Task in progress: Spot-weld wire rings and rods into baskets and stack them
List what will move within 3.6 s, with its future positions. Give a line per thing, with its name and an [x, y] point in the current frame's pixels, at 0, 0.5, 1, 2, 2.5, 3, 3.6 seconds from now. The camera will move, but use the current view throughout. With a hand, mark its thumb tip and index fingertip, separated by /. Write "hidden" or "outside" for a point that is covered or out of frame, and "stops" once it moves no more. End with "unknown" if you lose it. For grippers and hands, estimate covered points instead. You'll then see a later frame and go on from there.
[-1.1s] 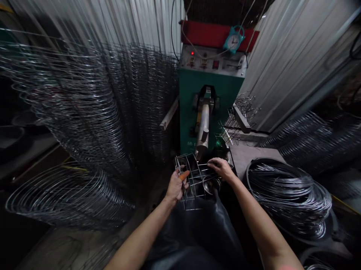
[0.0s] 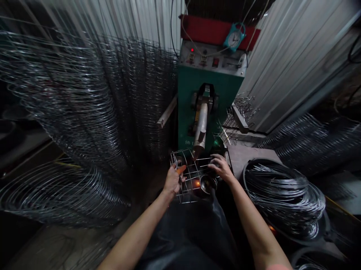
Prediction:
wire basket with loop handle: [189, 176] [188, 174] [189, 171] [176, 213] outside outside [191, 260]
left hand: [186, 166]/[180, 162] [186, 164]/[180, 160] [186, 159]/[180, 156] [155, 200]/[161, 184] [177, 214]/[174, 180] [191, 173]/[196, 164] [188, 175]/[193, 169]
right hand: [208, 164]/[210, 165] [202, 162]/[206, 164] [202, 158]/[205, 160] [241, 200]/[237, 189] [203, 212]/[201, 203] [226, 181]/[223, 172] [211, 177]/[203, 168]

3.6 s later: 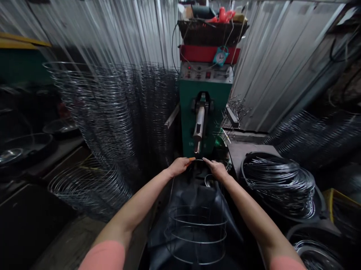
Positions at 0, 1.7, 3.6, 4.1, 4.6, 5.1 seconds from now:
wire basket with loop handle: [196, 229] [193, 209] [172, 210] [179, 199] [180, 191] [180, 183]
short metal rod: hidden hidden hidden [204, 175] [201, 170] [201, 162]
left hand: [190, 163]/[195, 159] [188, 153]/[191, 153] [163, 217]/[158, 212] [171, 204]/[167, 198] [172, 191]/[169, 189] [175, 183]/[171, 179]
right hand: [210, 165]/[204, 159] [203, 155]/[201, 156] unknown

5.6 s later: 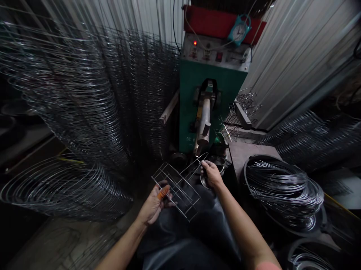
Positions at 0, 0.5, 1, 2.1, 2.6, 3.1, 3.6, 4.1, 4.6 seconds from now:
wire basket with loop handle: [177, 189] [178, 186] [175, 185] [190, 207] [186, 209] [181, 210] [181, 206] [174, 209] [178, 217]
short metal rod: hidden hidden hidden hidden hidden hidden [243, 205] [202, 181] [201, 181]
left hand: [170, 188]/[166, 183] [172, 182]/[167, 179] [170, 182]/[165, 178] [173, 240]/[184, 231] unknown
right hand: [201, 161]/[202, 165] [203, 165]/[201, 168] [198, 189]/[195, 193] [208, 203]/[202, 209] outside/[309, 262] unknown

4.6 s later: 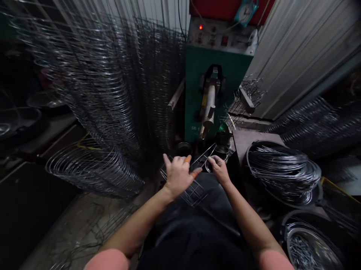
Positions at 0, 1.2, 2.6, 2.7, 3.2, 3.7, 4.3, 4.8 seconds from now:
wire basket with loop handle: [188, 184] [187, 165] [185, 161] [185, 161] [186, 160] [186, 161] [183, 161] [183, 158]
short metal rod: [207, 157] [206, 141] hidden hidden hidden hidden hidden hidden
left hand: [199, 168]/[190, 157] [204, 147]/[199, 145] [200, 142]/[195, 142] [200, 142]/[195, 141] [176, 162]/[161, 151] [186, 171]/[173, 159] [187, 169]/[177, 159] [189, 167]/[179, 160]
right hand: [209, 157]/[208, 163] [208, 141]/[207, 146] [202, 163]/[200, 164] [202, 162]/[200, 164] [203, 164]/[199, 166] stops

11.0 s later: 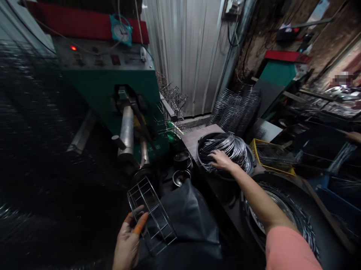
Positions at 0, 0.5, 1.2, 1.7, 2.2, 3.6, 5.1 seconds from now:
right hand: [210, 163]/[208, 155] [208, 168]/[209, 162] [214, 161]/[211, 162] [215, 163]/[212, 162] [217, 168]/[209, 164] [219, 173]/[213, 172] [234, 138]/[235, 138]

